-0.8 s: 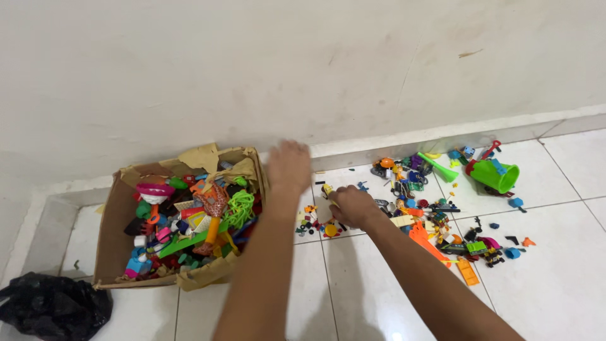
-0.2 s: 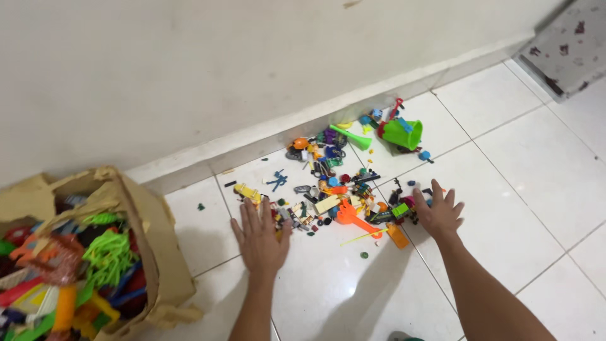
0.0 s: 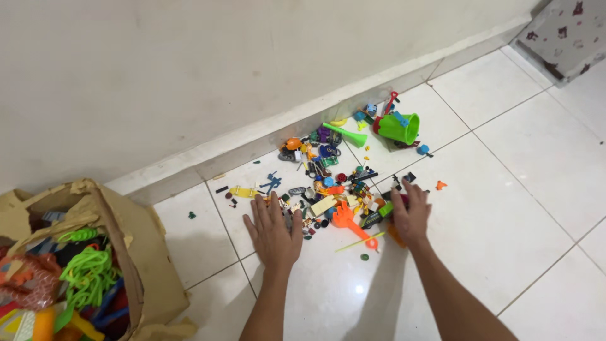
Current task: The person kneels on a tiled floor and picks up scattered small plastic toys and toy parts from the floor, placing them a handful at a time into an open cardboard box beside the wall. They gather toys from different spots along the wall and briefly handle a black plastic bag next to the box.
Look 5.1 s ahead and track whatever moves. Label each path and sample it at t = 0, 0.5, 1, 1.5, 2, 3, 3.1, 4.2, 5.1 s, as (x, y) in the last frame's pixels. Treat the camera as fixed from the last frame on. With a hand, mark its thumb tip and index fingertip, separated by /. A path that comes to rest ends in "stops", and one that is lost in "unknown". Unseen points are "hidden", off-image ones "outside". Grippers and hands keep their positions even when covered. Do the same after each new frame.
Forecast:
handful of small toys with cream block and orange rake: (336, 208) (321, 200) (322, 202) (306, 190) (43, 206) outside stops
orange toy popsicle: (396, 235) (367, 235) stops
thin yellow-green toy stick: (360, 242) (334, 271) (327, 256) (321, 244) (316, 234) stops
left hand: (297, 211)/(271, 193) (308, 199)/(295, 185) (307, 186)/(318, 180) (284, 177)/(299, 167) outside outside outside outside (315, 254)/(269, 232)
right hand: (394, 193)/(403, 182) (338, 188)/(336, 177) (330, 188)/(319, 182) (314, 174)/(301, 171) outside outside outside outside (331, 178)/(342, 158)

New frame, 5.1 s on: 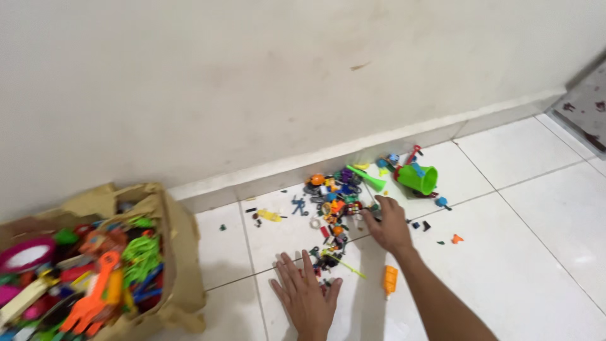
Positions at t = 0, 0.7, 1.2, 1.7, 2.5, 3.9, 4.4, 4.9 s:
handful of small toy parts with blue pieces: (331, 204) (319, 216) (297, 211) (312, 207) (130, 218) (123, 273) (130, 310) (130, 310)
left hand: (340, 277)/(302, 249) (306, 221)/(286, 212) (302, 213)/(295, 207) (308, 207)/(305, 196) (112, 234)/(105, 217) (124, 278)/(100, 262) (255, 242)/(237, 223) (258, 217)/(234, 212)
right hand: (363, 212)/(376, 196) (325, 197)/(330, 186) (304, 202)/(299, 195) (314, 201)/(310, 194) (125, 216)/(119, 205) (146, 279)/(139, 253) (298, 221)/(302, 205) (326, 190)/(330, 180)

